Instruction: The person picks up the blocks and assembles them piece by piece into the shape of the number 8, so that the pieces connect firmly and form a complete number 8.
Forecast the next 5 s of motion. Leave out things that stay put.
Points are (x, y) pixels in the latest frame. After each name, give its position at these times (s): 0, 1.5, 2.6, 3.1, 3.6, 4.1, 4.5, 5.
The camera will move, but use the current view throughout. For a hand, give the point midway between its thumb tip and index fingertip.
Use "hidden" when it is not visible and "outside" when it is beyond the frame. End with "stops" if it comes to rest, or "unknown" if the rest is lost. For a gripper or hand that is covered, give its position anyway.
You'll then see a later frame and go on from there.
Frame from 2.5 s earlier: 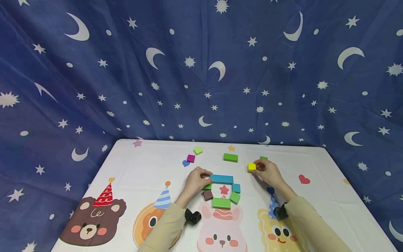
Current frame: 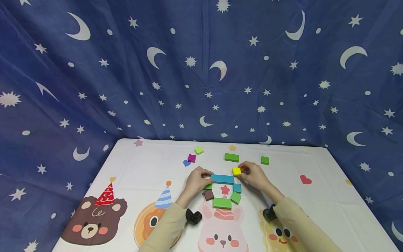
left hand: (212, 178) (211, 175) (195, 164) (189, 159) (187, 154) (190, 155) stops

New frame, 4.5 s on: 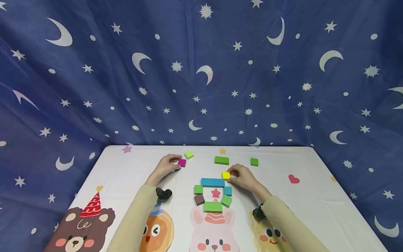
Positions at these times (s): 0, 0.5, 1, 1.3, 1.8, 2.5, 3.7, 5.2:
magenta cube block: (182, 162) (182, 163) (182, 163) (182, 163) (183, 164) (184, 167) (194, 170) (200, 174)
left hand: (180, 161) (180, 162) (180, 162) (180, 162) (180, 163) (182, 166) (192, 169) (198, 175)

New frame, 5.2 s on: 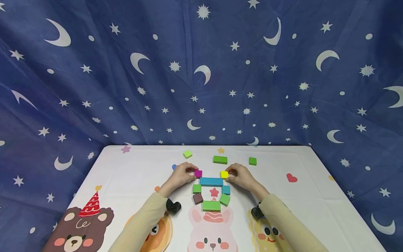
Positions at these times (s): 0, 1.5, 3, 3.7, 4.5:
right hand: (225, 176) (227, 175) (252, 161) stops

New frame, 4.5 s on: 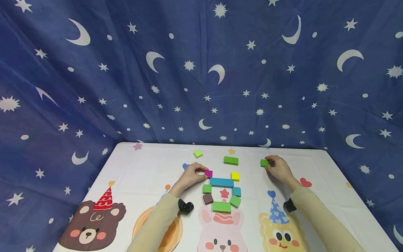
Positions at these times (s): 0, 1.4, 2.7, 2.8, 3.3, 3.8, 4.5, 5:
green cube block: (264, 163) (264, 163) (256, 163) (255, 163) (250, 162) (245, 162) (240, 164) (238, 165)
right hand: (266, 162) (265, 163) (257, 162) (256, 162) (251, 162) (246, 162) (241, 163) (238, 165)

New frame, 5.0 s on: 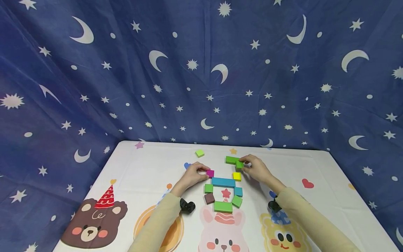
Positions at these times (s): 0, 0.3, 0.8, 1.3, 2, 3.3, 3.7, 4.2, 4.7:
left hand: (208, 173) (208, 173) (208, 173) (208, 173) (208, 173) (209, 173) (207, 169) (203, 165) (201, 160)

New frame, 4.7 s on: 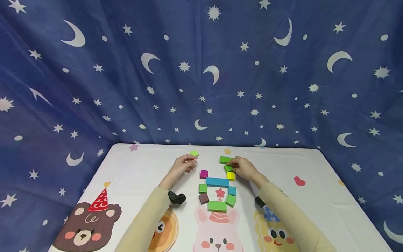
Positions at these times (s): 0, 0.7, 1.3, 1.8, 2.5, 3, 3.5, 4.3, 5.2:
lime green cube block: (195, 153) (195, 153) (195, 153) (194, 154) (194, 155) (194, 155) (194, 155) (197, 159) (204, 163)
left hand: (195, 160) (191, 154) (188, 151) (193, 154) (193, 155) (192, 155) (192, 156) (195, 159) (201, 162)

